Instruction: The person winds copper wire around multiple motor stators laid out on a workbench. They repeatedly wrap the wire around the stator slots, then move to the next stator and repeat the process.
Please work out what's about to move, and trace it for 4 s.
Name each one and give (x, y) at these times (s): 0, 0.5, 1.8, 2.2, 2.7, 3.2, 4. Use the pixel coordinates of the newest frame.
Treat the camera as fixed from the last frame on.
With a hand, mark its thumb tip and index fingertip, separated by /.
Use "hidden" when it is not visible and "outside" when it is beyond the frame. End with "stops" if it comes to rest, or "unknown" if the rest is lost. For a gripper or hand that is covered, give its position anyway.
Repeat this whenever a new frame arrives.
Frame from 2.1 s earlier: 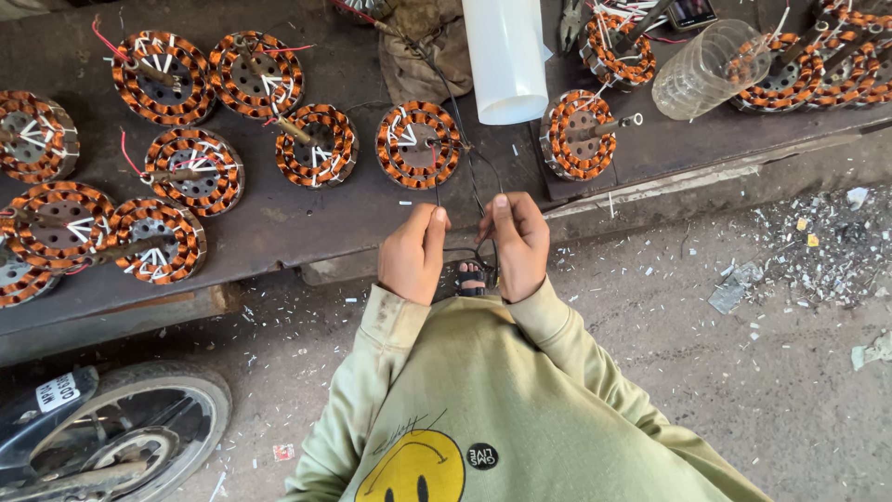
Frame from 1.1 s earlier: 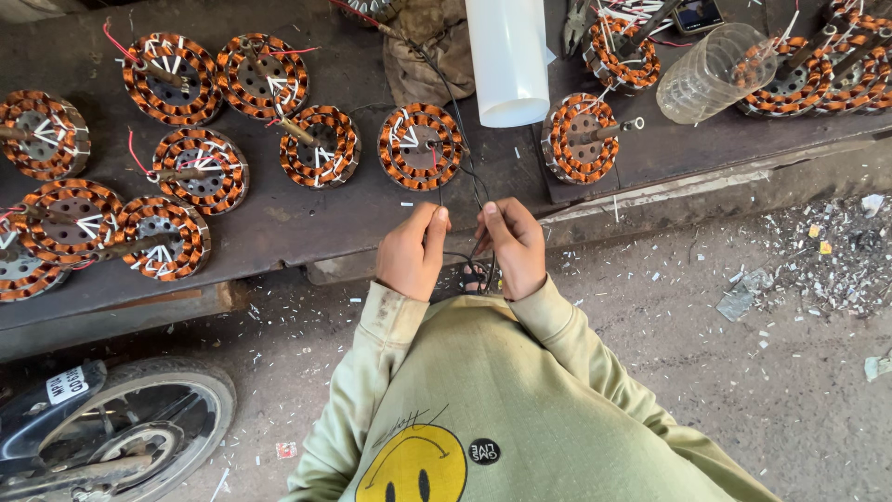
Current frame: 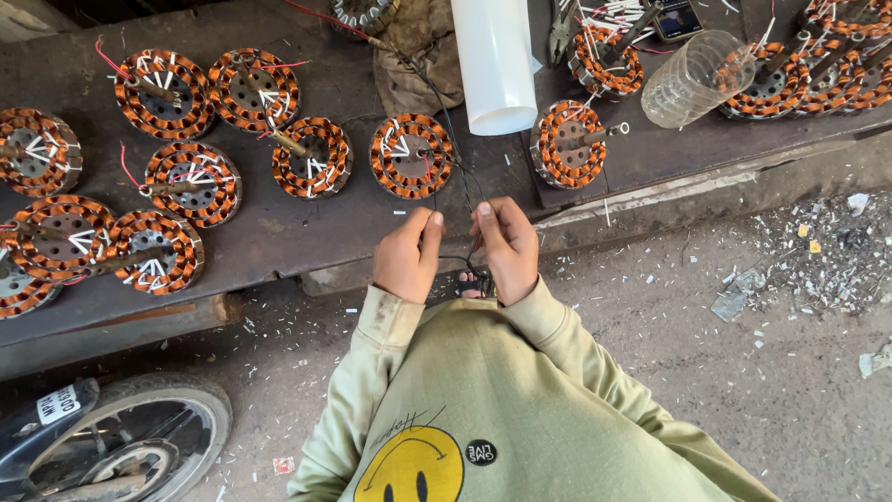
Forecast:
thin black two-ended test lead wire: (471, 257) (472, 260) (429, 255) (430, 252) (352, 250) (332, 200) (326, 197)
left hand: (438, 216)/(438, 227) (436, 221)/(436, 230) (405, 183)/(410, 199) (401, 184)/(408, 200) (279, 211)/(282, 214) (307, 185)/(309, 191) (300, 188)/(300, 193)
right hand: (484, 210)/(476, 220) (486, 212)/(476, 220) (447, 242)/(442, 252) (451, 241)/(446, 247) (364, 216)/(361, 222) (330, 152)/(340, 163) (331, 160)/(337, 168)

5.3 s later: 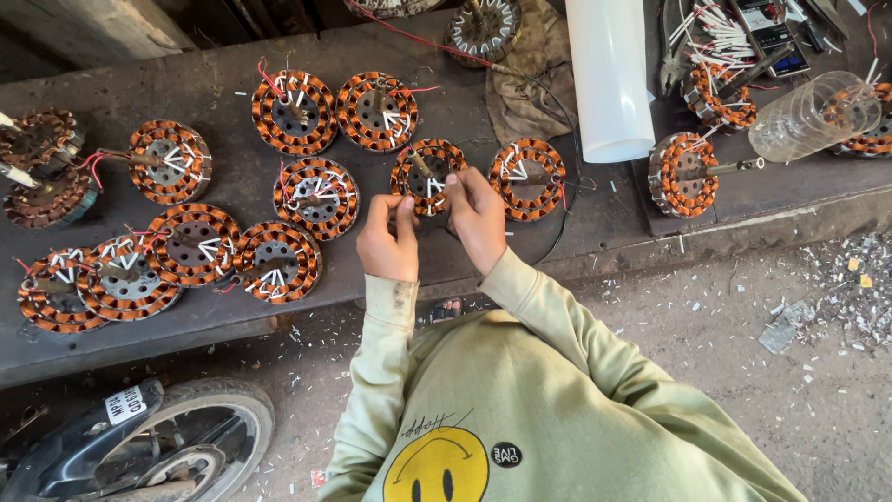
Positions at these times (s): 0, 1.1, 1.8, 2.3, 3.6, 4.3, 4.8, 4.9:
thin black two-ended test lead wire: (438, 223) (447, 136) (440, 132) (442, 133) (426, 150) (442, 130) (437, 119) (438, 119)
left hand: (410, 198)/(404, 206) (406, 99)/(400, 102) (403, 101)/(394, 112) (424, 86)/(412, 96) (372, 106)/(376, 123) (426, 76)/(419, 81) (412, 68)/(412, 49) (411, 68)/(408, 50)
right hand: (450, 176)/(448, 194) (460, 109)/(457, 129) (449, 99)/(449, 119) (447, 101)/(444, 120) (439, 107)/(442, 128) (454, 99)/(446, 117) (447, 94)/(441, 115) (448, 92)/(440, 112)

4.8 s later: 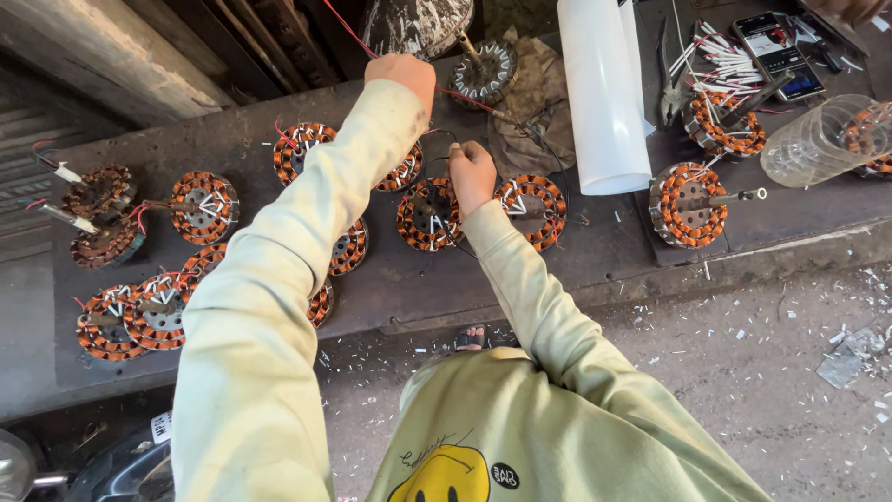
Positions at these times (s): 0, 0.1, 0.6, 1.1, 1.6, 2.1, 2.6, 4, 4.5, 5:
thin black two-ended test lead wire: (443, 158) (445, 158) (442, 159) (433, 186) (438, 175) (442, 219) (389, 256) (367, 192) (374, 202) (376, 201)
left hand: (418, 113)/(418, 96) (417, 113)/(414, 96) (418, 120)/(418, 98) (368, 135)/(370, 155) (386, 138)/(385, 156) (391, 168)/(396, 172) (272, 223)/(276, 209) (303, 114)/(304, 123) (308, 122)/(309, 132) (314, 150)/(317, 162)
right hand: (452, 135)/(447, 154) (453, 132)/(446, 151) (452, 133)/(445, 151) (447, 131)/(444, 151) (450, 134)/(446, 154) (487, 172)/(479, 190) (409, 206)/(413, 218) (362, 130)/(373, 147) (364, 130)/(377, 147) (360, 133)/(369, 145)

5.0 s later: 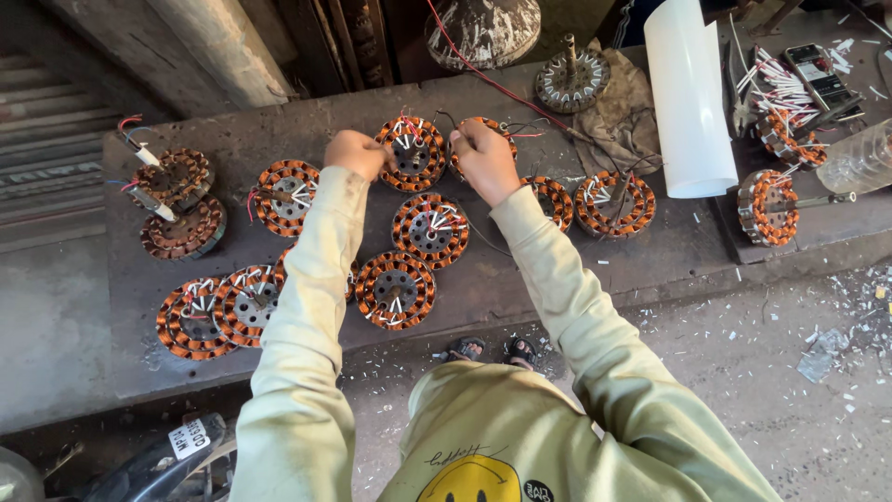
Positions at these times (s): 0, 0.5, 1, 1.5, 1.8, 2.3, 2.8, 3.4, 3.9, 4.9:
thin black two-ended test lead wire: (457, 198) (458, 201) (474, 299) (459, 303) (472, 306) (480, 294) (529, 281) (584, 293) (535, 287) (463, 291)
left hand: (395, 145)/(396, 158) (405, 142)/(404, 154) (427, 262)/(428, 259) (410, 268)/(411, 269) (418, 279)/(420, 277) (449, 272)/(450, 267) (515, 265)/(515, 250) (450, 247)/(448, 236) (479, 299)/(471, 279) (441, 266)/(438, 258)
right hand: (453, 130)/(457, 143) (457, 128)/(466, 145) (492, 257)/(494, 272) (466, 265)/(473, 274) (491, 267)/(491, 281) (496, 249)/(492, 264) (542, 257)/(537, 265) (614, 251)/(607, 262) (556, 266)/(549, 274) (483, 247)/(479, 259)

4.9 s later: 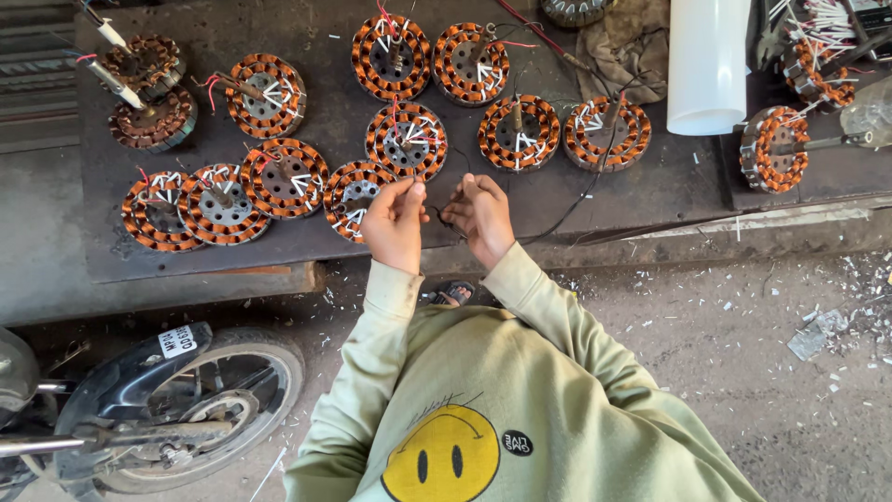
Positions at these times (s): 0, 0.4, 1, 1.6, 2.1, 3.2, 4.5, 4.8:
thin black two-ended test lead wire: (442, 218) (443, 223) (445, 225) (436, 216) (426, 196) (427, 192) (423, 215) (420, 216)
left hand: (419, 188)/(418, 180) (418, 191)/(418, 183) (422, 191)/(420, 186) (413, 180)/(408, 173) (379, 131)/(375, 130) (382, 126)/(379, 121) (389, 170)/(389, 171) (389, 168)/(388, 169)
right hand: (468, 175)/(463, 187) (468, 180)/(464, 196) (469, 185)/(465, 199) (465, 185)/(461, 196) (449, 183)/(443, 192) (450, 182)/(444, 193) (442, 184)/(438, 197) (429, 185)/(427, 198)

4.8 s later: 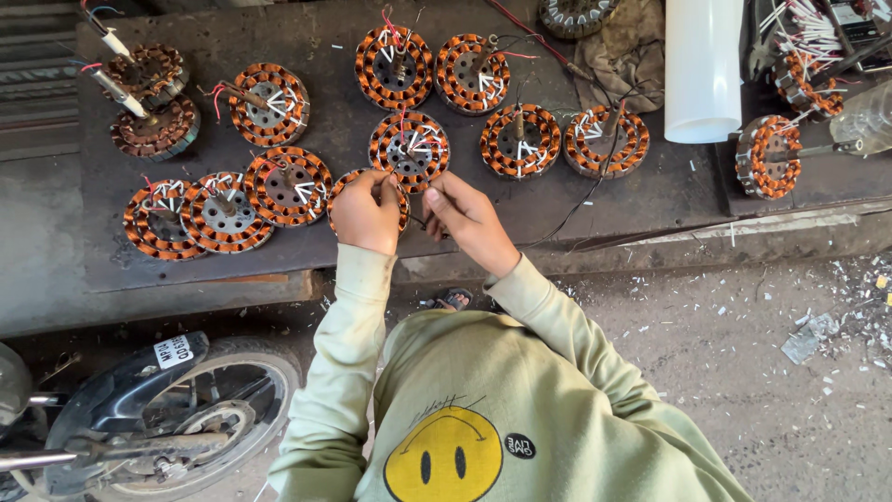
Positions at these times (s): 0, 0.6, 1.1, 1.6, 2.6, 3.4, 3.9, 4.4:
thin black two-ended test lead wire: (422, 223) (430, 219) (442, 245) (415, 292) (414, 305) (405, 233) (303, 119) (262, 114)
left hand: (392, 176)/(390, 177) (392, 173)/(390, 170) (392, 245)/(393, 236) (373, 284)/(372, 273) (385, 306)/(386, 294) (353, 243)/(349, 229) (243, 135)/(244, 122) (197, 87)/(206, 95)
right hand: (432, 193)/(430, 206) (455, 176)/(451, 193) (464, 216)/(459, 224) (424, 249)/(419, 257) (415, 288)/(422, 301) (432, 205)/(427, 214) (277, 65)/(290, 79) (257, 70)/(273, 86)

